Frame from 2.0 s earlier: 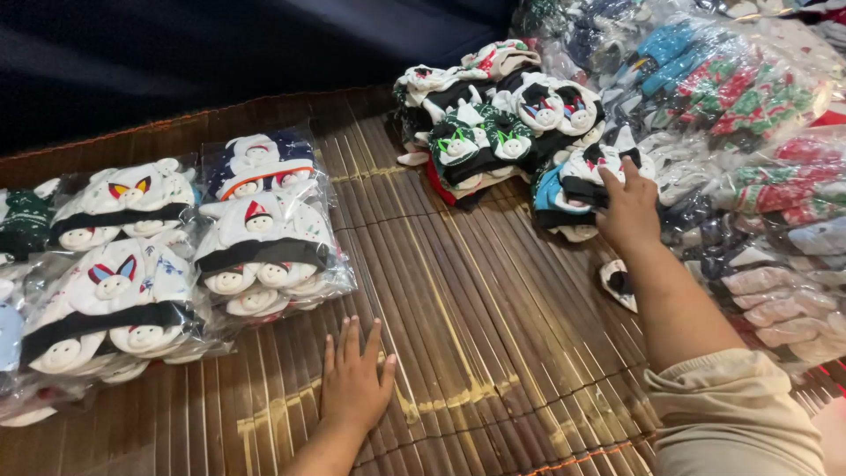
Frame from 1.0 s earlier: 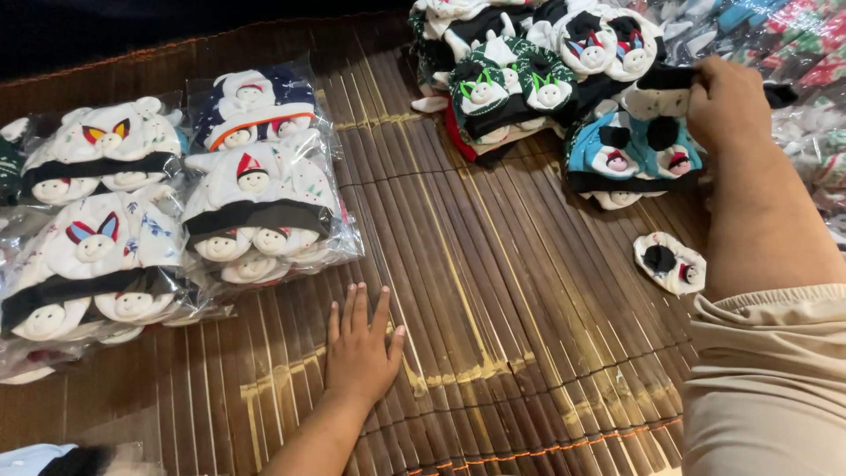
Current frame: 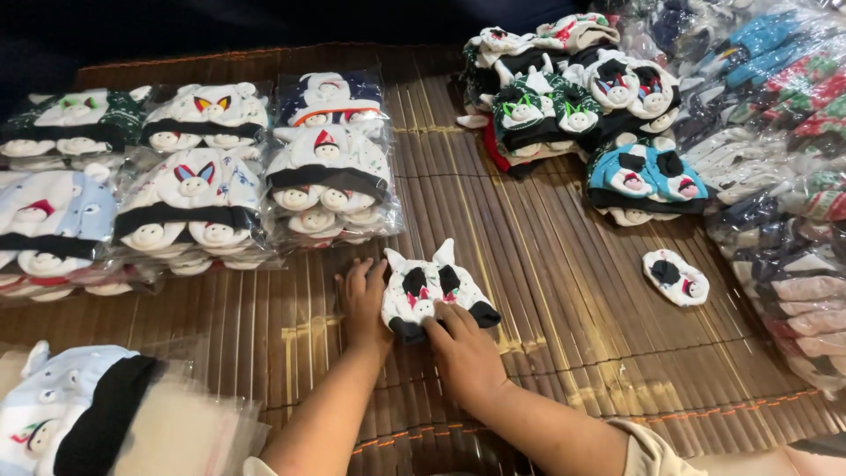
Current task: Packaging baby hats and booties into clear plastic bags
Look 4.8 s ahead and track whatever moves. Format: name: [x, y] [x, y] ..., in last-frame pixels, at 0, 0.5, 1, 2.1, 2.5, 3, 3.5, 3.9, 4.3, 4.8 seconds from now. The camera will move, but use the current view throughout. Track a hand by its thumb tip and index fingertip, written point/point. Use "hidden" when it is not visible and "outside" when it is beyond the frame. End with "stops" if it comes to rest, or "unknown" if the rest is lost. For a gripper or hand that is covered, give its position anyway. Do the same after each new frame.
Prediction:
white eared baby hat with black brim and red bow: [438, 296] [415, 326] [425, 317] [436, 322] [429, 317] stops
white baby bootie with red bow: [456, 287] [443, 302] [448, 308] [510, 290] stops
white baby bootie with red bow: [412, 291] [405, 321] [406, 323] [359, 320] [351, 327] [338, 346] stops
left hand: [390, 283]/[382, 262] [392, 310]/[388, 295] [422, 346]/[411, 299] [381, 362]/[383, 317] [379, 342]/[372, 322] [421, 372]/[413, 337] [409, 358]/[414, 335] [408, 354]/[413, 348] [393, 371]/[405, 352] [428, 366]/[434, 335]
right hand: [437, 344]/[426, 318] [447, 343]/[443, 311] [442, 352]/[431, 316] [524, 335]/[504, 299] [453, 358]/[443, 333] [459, 356]/[454, 334] [467, 359]/[456, 336] [485, 357]/[471, 349] [490, 373]/[478, 356] [444, 353]/[437, 316]

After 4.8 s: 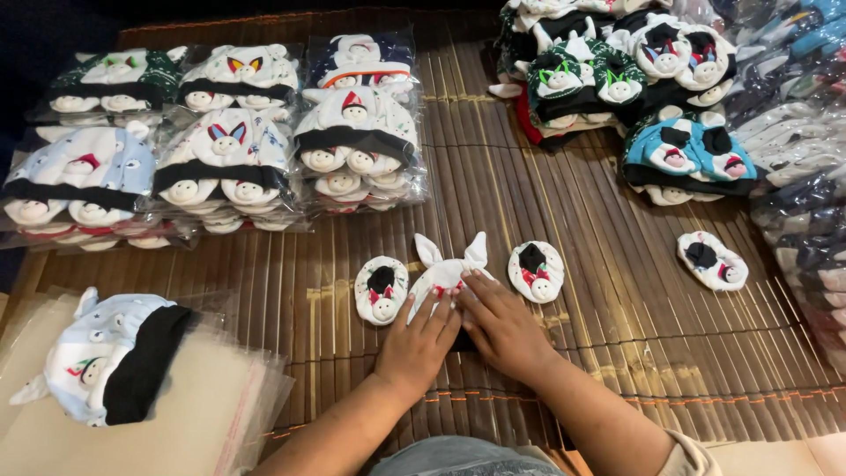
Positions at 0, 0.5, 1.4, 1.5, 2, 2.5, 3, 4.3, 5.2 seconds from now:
white eared baby hat with black brim and red bow: [451, 288] [450, 287] [449, 266] [448, 266] [449, 268] [449, 268] [450, 268] [446, 258] [448, 259]
white baby bootie with red bow: [535, 271] [535, 271] [531, 257] [537, 256] [555, 264] [549, 265] [534, 263] [481, 289] [477, 300]
white baby bootie with red bow: [381, 290] [381, 290] [381, 290] [381, 290] [381, 290] [381, 290] [381, 290] [381, 290] [322, 287]
left hand: [448, 336]/[456, 306] [441, 337]/[455, 303] [442, 303]/[448, 270] [444, 303]/[447, 271] [439, 300]/[448, 273] [441, 300]/[448, 273] [444, 298]/[448, 271] [434, 289]/[452, 262] [439, 287]/[426, 267]
right hand: [465, 323]/[460, 286] [462, 325]/[458, 283] [541, 293]/[531, 255] [554, 284]/[546, 252] [565, 271]/[579, 259] [567, 267]/[572, 262] [552, 273]/[549, 257] [474, 310]/[466, 287] [366, 309]/[353, 273]

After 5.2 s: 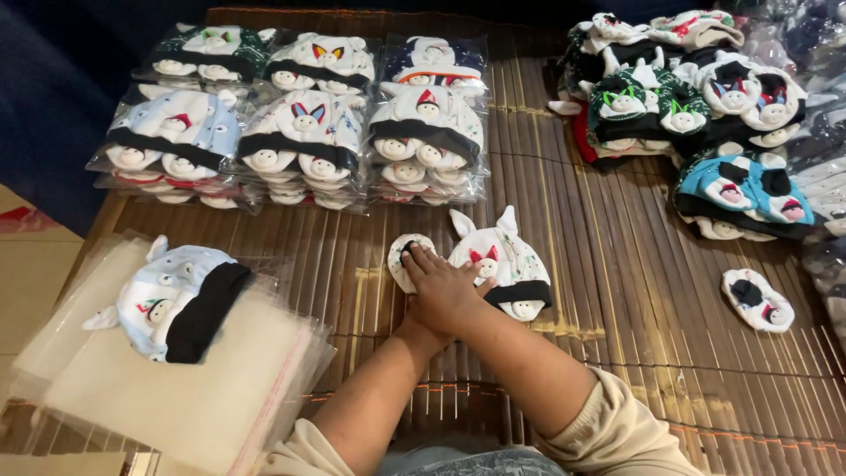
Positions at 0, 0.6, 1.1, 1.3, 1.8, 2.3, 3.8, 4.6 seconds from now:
white baby bootie with red bow: [410, 260] [415, 255] [434, 239] [491, 234] [552, 264] [555, 260] [490, 291] [473, 299]
left hand: [486, 287]/[475, 265] [473, 300]/[484, 283] [466, 295]/[473, 284] [475, 296]/[489, 280] [486, 298]/[483, 274] [478, 287]/[473, 283] [476, 288]/[480, 270] [456, 285]/[469, 268]
right hand: [417, 295]/[409, 258] [416, 283]/[408, 253] [452, 249]/[444, 231] [515, 239]/[505, 226] [571, 276]/[567, 258] [550, 290]/[567, 253] [458, 318]/[467, 304] [548, 294]/[545, 283]

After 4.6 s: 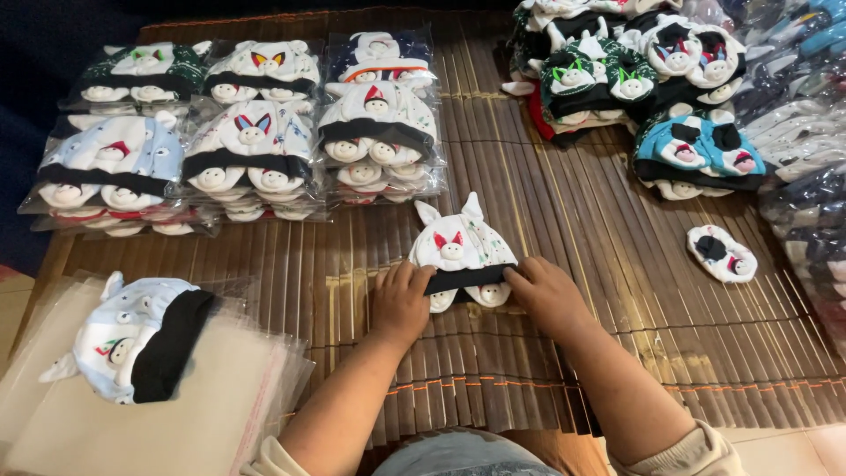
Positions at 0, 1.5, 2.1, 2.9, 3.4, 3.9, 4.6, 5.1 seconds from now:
white eared baby hat with black brim and red bow: [461, 251] [465, 269] [456, 276] [471, 279] [471, 279] [471, 279] [472, 271] [504, 277]
white baby bootie with red bow: [490, 292] [491, 319] [489, 323] [500, 320] [500, 320] [500, 320] [500, 317] [543, 316]
white baby bootie with red bow: [442, 299] [450, 323] [445, 326] [445, 326] [445, 326] [445, 324] [446, 320] [493, 331]
clear plastic bag: hidden hidden [177, 413] [164, 422] [225, 412] [332, 356] [371, 336] [376, 326]
left hand: [424, 287]/[433, 269] [457, 292]/[440, 242] [269, 406]/[227, 366] [289, 390]/[252, 350] [237, 371]/[207, 349] [356, 349]/[324, 314] [415, 319]/[384, 282] [421, 320]/[402, 273]
right hand: [513, 282]/[507, 273] [462, 286]/[473, 241] [464, 288]/[473, 244] [312, 391]/[265, 359] [320, 344]/[293, 347] [420, 307]/[401, 296] [495, 284]/[531, 278] [541, 288]/[555, 270]

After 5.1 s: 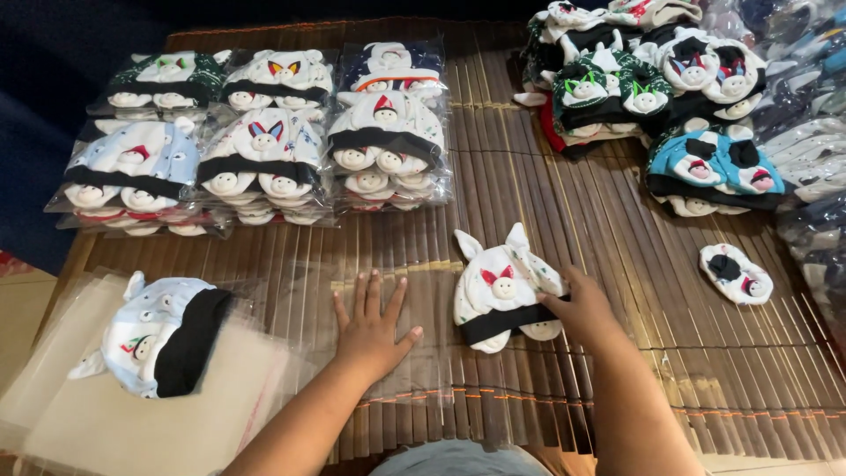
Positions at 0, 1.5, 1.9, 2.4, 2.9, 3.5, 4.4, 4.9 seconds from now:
white eared baby hat with black brim and red bow: [504, 287] [505, 271] [496, 273] [496, 280] [505, 278] [505, 312] [485, 351] [465, 332]
white baby bootie with red bow: [541, 328] [533, 308] [523, 323] hidden hidden hidden hidden hidden
white baby bootie with red bow: [490, 341] [512, 312] hidden hidden hidden hidden hidden hidden
clear plastic bag: [370, 333] [368, 321] [368, 321] [368, 321] [369, 325] [352, 306] stops
left hand: [417, 327]/[400, 280] [505, 305]/[508, 296] [488, 298]/[493, 291] [443, 371]/[423, 328] [415, 362]/[410, 347] [406, 337]/[402, 330] [408, 335]/[406, 335] [410, 334]/[409, 336]
right hand: [541, 299]/[556, 281] [536, 290]/[536, 256] [491, 333]/[510, 280] [524, 331]/[520, 282] [523, 314]/[538, 280] [540, 349]/[544, 303] [524, 365]/[506, 320] [495, 359]/[494, 314]

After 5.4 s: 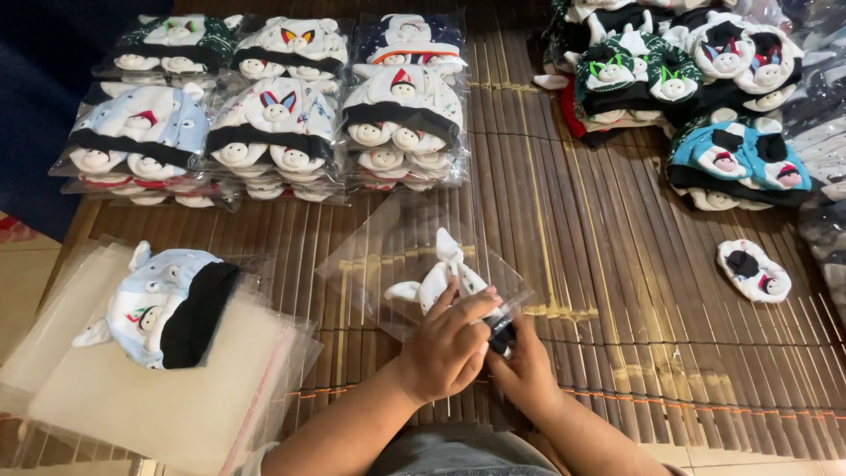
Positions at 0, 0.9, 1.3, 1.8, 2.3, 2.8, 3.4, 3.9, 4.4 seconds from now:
white eared baby hat with black brim and red bow: [453, 290] [478, 291] [486, 296] [474, 289] [459, 273] [450, 263] [478, 272] [472, 278] [468, 272]
clear plastic bag: [423, 275] [479, 301] [485, 301] [481, 295] [471, 283] [464, 285] [473, 308] [474, 304] [464, 293]
left hand: [487, 340]/[483, 337] [519, 364]/[516, 363] [524, 367]/[524, 365] [543, 379]/[537, 375] [535, 375]/[534, 367] [497, 322]/[492, 272] [486, 346]/[506, 299] [456, 340]/[460, 271] [448, 325]/[452, 270]
right hand: [492, 356]/[503, 308] [491, 359]/[494, 321] [508, 361]/[504, 347] [478, 333]/[464, 302] [457, 319]/[448, 285] [459, 331]/[453, 299] [553, 425]/[528, 416] [512, 341]/[505, 269] [504, 327]/[500, 272]

